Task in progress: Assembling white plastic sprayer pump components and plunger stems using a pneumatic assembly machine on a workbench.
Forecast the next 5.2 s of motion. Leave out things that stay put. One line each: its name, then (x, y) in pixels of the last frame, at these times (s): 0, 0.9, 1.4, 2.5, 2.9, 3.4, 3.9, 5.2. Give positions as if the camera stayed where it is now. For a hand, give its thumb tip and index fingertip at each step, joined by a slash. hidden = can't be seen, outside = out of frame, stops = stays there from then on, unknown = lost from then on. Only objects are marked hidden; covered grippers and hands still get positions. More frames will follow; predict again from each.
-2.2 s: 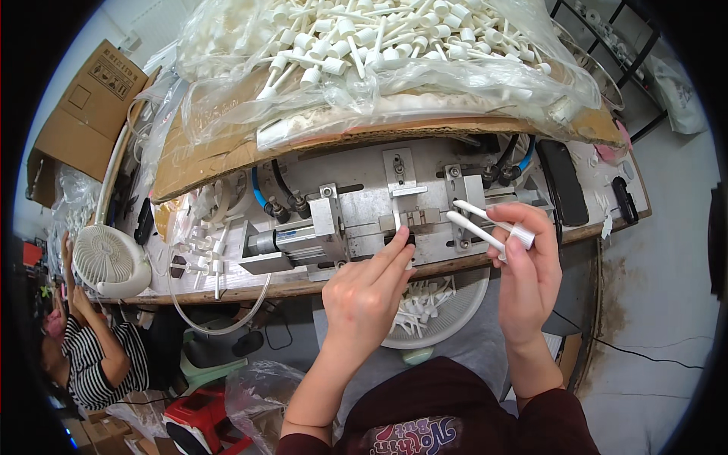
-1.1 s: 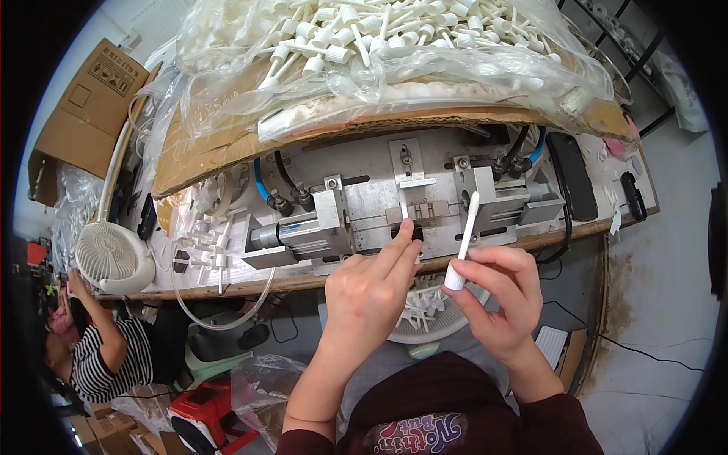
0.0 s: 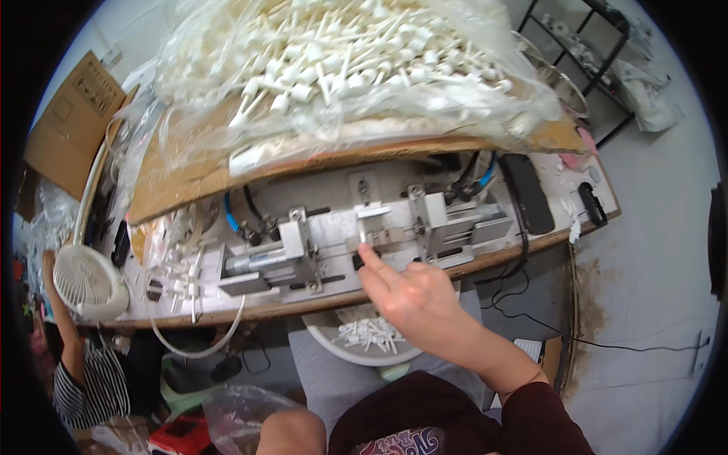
white plastic plunger stem: hidden hidden hidden hidden (379, 66) (457, 74) (402, 297) (442, 256)
white plastic plunger stem: hidden hidden hidden hidden hidden hidden (383, 318) (364, 252)
right hand: (383, 292)/(375, 277) (384, 241)/(383, 222) (373, 75)/(341, 55) (384, 100)/(364, 79) (376, 84)/(377, 67) (405, 90)/(411, 73) (385, 305)/(370, 278) (427, 286)/(415, 251)

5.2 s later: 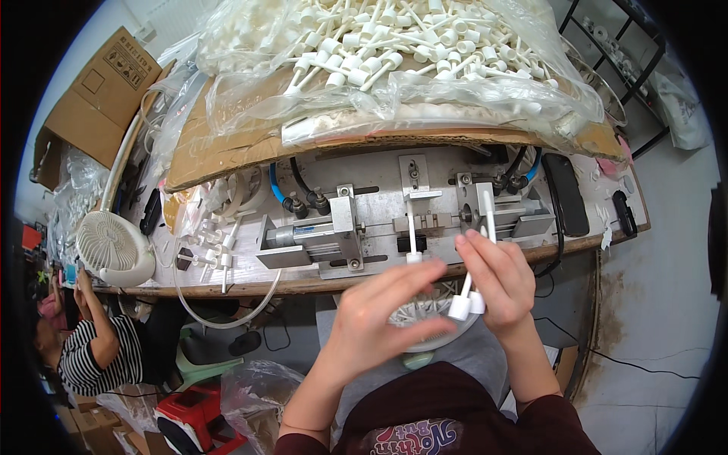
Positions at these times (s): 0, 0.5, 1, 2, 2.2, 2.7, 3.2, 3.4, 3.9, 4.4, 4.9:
white plastic plunger stem: (487, 245) (491, 251) (490, 234) (461, 238) (431, 236) (410, 216) (408, 224) (406, 269) hidden hidden hidden
white plastic plunger stem: (463, 296) (411, 222) (412, 238) hidden hidden hidden hidden hidden hidden hidden hidden
white plastic plunger stem: hidden hidden (455, 294) (410, 216) (411, 244) hidden hidden hidden hidden hidden hidden
left hand: (447, 312)/(445, 275) (417, 275)/(419, 255) (443, 315)/(443, 279) (414, 273)/(415, 251) (411, 292)/(413, 272) (448, 385)/(448, 340) outside outside/(487, 451) (444, 385)/outside (449, 342)/(424, 385) (395, 327)/(402, 318)
right hand: (468, 273)/(463, 236) (470, 268)/(472, 236) (468, 276)/(474, 259) (458, 280)/(462, 256) (443, 281)/(439, 258) (424, 278)/(424, 263) (419, 282)/(417, 266) (424, 320)/(421, 309) (410, 351)/(408, 334) (422, 249)/(424, 227) (385, 59)/(347, 36)

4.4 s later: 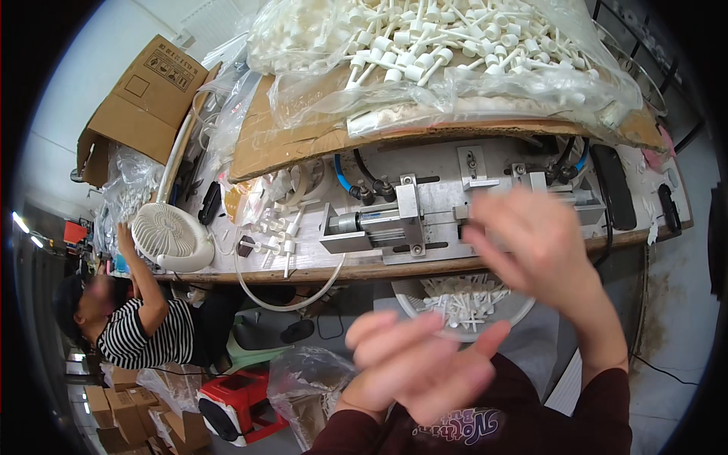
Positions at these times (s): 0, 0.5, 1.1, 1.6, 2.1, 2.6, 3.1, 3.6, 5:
white plastic plunger stem: hidden hidden (460, 11) (524, 211) (560, 252) (558, 255) (538, 255) (551, 259) (542, 290)
white plastic plunger stem: hidden hidden hidden hidden (468, 244) (470, 210) (469, 238) hidden hidden
white plastic plunger stem: hidden hidden hidden hidden (522, 260) (522, 282) (512, 267) (468, 210) (467, 205)
left hand: (502, 322)/(477, 356) (452, 310)/(459, 301) (454, 314)/(461, 302) (466, 246)/(442, 195) (470, 282)/(467, 250) (471, 262)/(472, 238) (501, 311)/(509, 287) (469, 265)/(476, 243) (468, 260)/(474, 239)
right hand: (479, 236)/(481, 214) (433, 55)/(393, 35) (442, 24)/(451, 17) (470, 228)/(478, 191) (521, 263)/(532, 234) (522, 275)/(533, 248) (503, 269)/(512, 258) (510, 262)/(515, 250) (527, 277)/(532, 260)

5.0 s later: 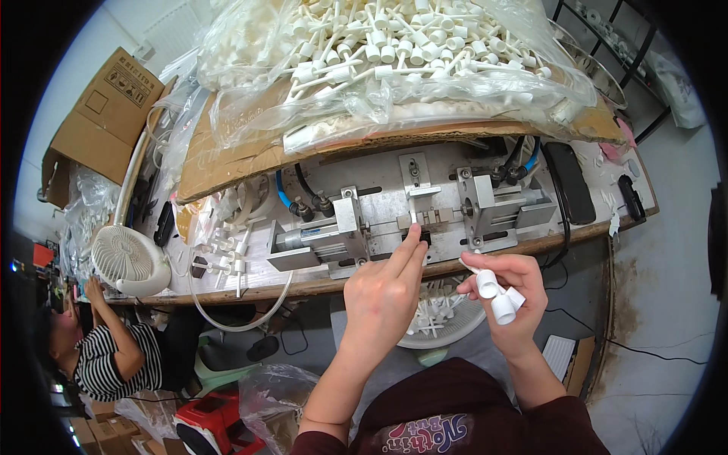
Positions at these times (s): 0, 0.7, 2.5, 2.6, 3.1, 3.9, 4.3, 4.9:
white plastic plunger stem: (496, 293) (480, 296) (494, 263) (508, 252) (442, 234) (413, 213) (415, 276) (426, 295)
white plastic plunger stem: (413, 213) (428, 271) hidden hidden hidden hidden hidden hidden
white plastic plunger stem: hidden hidden (413, 215) (415, 215) (416, 235) hidden hidden hidden
left hand: (417, 268)/(421, 247) (427, 305)/(433, 278) (420, 270)/(421, 247) (420, 269)/(422, 247) (424, 288)/(422, 267) unknown
right hand: (479, 282)/(483, 264) (474, 286)/(472, 271) (470, 289)/(481, 249) (502, 288)/(502, 237) (449, 276)/(448, 252) (431, 272)/(428, 256) (421, 314)/(420, 295) (434, 343)/(431, 326)

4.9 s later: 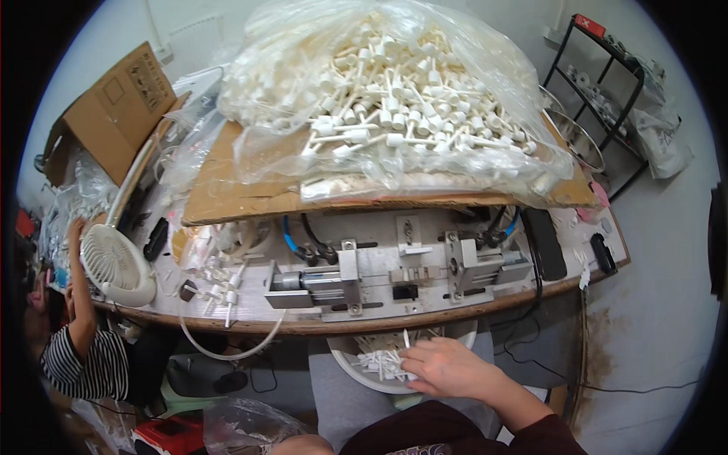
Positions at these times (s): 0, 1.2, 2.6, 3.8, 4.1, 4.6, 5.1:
white plastic plunger stem: hidden (431, 104) (479, 349) (456, 347) (468, 352) (477, 346) (452, 344)
white plastic plunger stem: hidden hidden hidden (438, 328) (404, 291) (403, 269) (404, 288)
left hand: outside (395, 392)/(414, 390) (408, 326)/(403, 309) (435, 364)/(432, 338) (407, 325)/(406, 306) (406, 317)/(409, 301) (445, 368)/(445, 344)
right hand: (412, 385)/(410, 370) (392, 109)/(398, 99) (439, 339)/(453, 322) (427, 335)/(433, 319) (430, 332)/(446, 310) (439, 336)/(459, 314) (431, 329)/(441, 311)

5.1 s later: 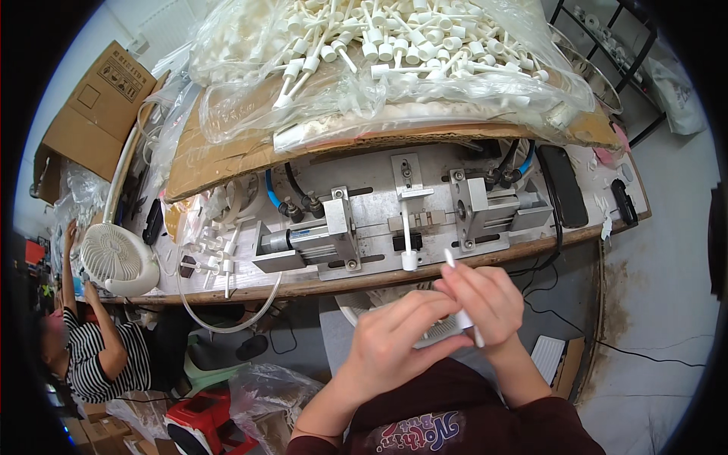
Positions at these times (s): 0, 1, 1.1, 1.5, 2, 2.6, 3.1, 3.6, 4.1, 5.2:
white plastic plunger stem: (464, 303) (482, 292) (482, 292) (407, 243) (403, 215) hidden hidden hidden hidden hidden
white plastic plunger stem: (461, 321) (405, 214) (407, 236) hidden hidden hidden hidden hidden hidden hidden
left hand: (456, 332)/(455, 304) (417, 276)/(415, 252) (439, 304)/(440, 275) (421, 292)/(421, 271) (410, 271)/(410, 252) unknown
right hand: (441, 285)/(450, 265) (473, 276)/(471, 289) (475, 273)/(469, 282) (468, 268)/(448, 264) (445, 299)/(440, 291) (428, 338)/(426, 330) (463, 417)/(431, 384) outside outside/(319, 446) unknown

